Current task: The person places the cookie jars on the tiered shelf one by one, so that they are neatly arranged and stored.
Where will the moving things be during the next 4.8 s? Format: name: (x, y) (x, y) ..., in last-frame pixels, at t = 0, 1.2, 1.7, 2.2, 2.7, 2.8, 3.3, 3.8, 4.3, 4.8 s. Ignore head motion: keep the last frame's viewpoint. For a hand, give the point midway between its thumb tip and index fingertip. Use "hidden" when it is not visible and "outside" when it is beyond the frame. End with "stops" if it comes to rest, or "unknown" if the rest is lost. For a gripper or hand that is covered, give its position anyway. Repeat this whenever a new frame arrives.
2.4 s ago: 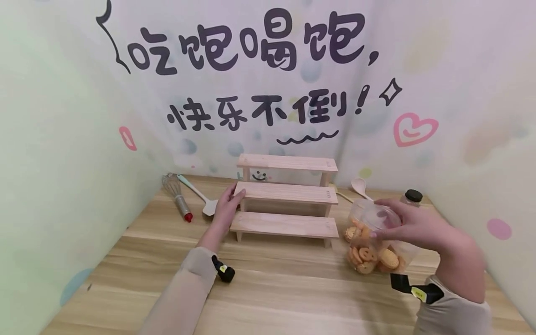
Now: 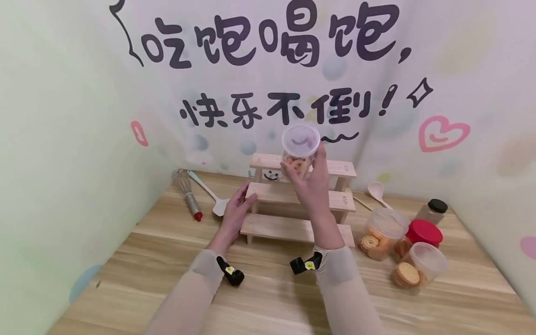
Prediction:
tall clear cookie jar: (298, 154) (291, 141) (291, 139) (289, 137) stops
right hand: (297, 150) (287, 158) (288, 159) (290, 159) (291, 159) (291, 159) (291, 159) (290, 154) (355, 206) (435, 254)

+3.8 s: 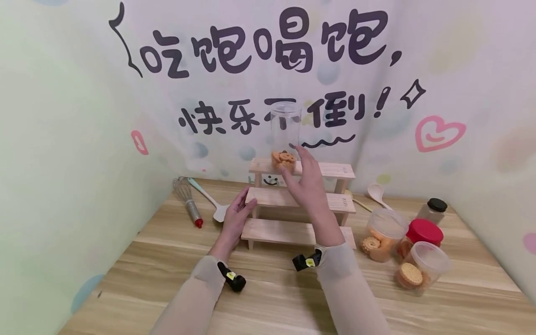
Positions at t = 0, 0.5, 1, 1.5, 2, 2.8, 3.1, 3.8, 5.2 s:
small clear jar of round biscuits: (421, 268) (421, 268) (421, 268) (417, 271) (408, 272) (398, 266) (397, 262) (332, 269) (337, 160)
right hand: (287, 157) (351, 205) (434, 252) (422, 266) (405, 282) (393, 277) (389, 272) (329, 281) (328, 163)

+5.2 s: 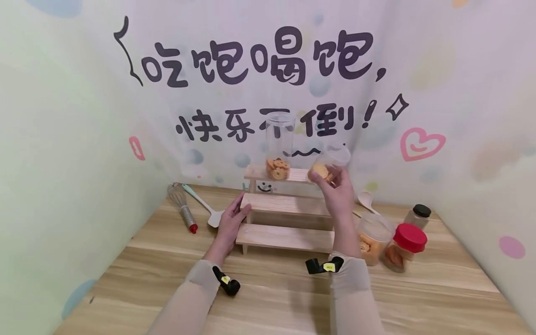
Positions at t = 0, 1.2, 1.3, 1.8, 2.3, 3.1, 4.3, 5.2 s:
wide clear cookie jar: (373, 238) (373, 238) (373, 238) (373, 238) (373, 238) (373, 238) (373, 238) (365, 246)
right hand: (319, 169) (319, 168) (319, 169) (320, 170) (322, 170) (321, 173) (351, 221) (365, 239)

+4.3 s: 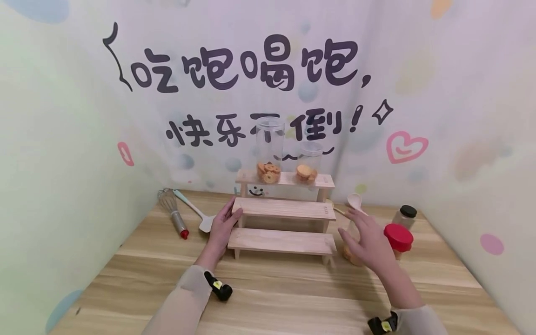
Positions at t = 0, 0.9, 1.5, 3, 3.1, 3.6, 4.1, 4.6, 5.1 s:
wide clear cookie jar: (353, 246) (354, 246) (353, 246) (296, 262) (290, 260) (281, 254) (289, 206) (285, 194) (278, 194)
right hand: (341, 223) (354, 240) (350, 247) (293, 263) (287, 262) (277, 256) (284, 211) (281, 196) (274, 198)

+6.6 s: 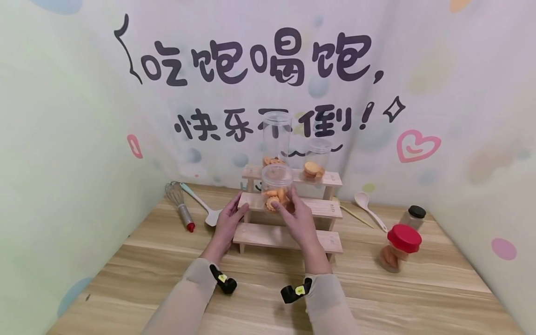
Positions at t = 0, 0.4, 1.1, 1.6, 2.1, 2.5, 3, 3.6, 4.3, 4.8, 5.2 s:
red-lidded cookie jar: (399, 248) (399, 248) (399, 248) (399, 248) (391, 233) (387, 232) (386, 232) (383, 230) (382, 189) (342, 188) (329, 197)
right hand: (282, 193) (288, 187) (339, 182) (386, 204) (384, 230) (377, 232) (379, 233) (378, 231) (369, 188) (332, 188) (321, 196)

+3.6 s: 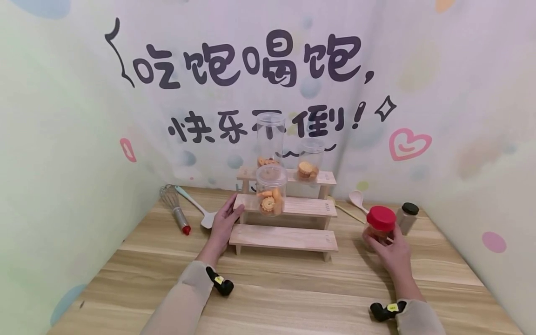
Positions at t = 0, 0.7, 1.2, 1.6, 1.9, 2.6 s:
red-lidded cookie jar: (377, 228) (373, 187) (334, 187) (322, 195) (316, 195) (312, 193)
right hand: (372, 229) (362, 186) (326, 187) (316, 195) (312, 197) (308, 198)

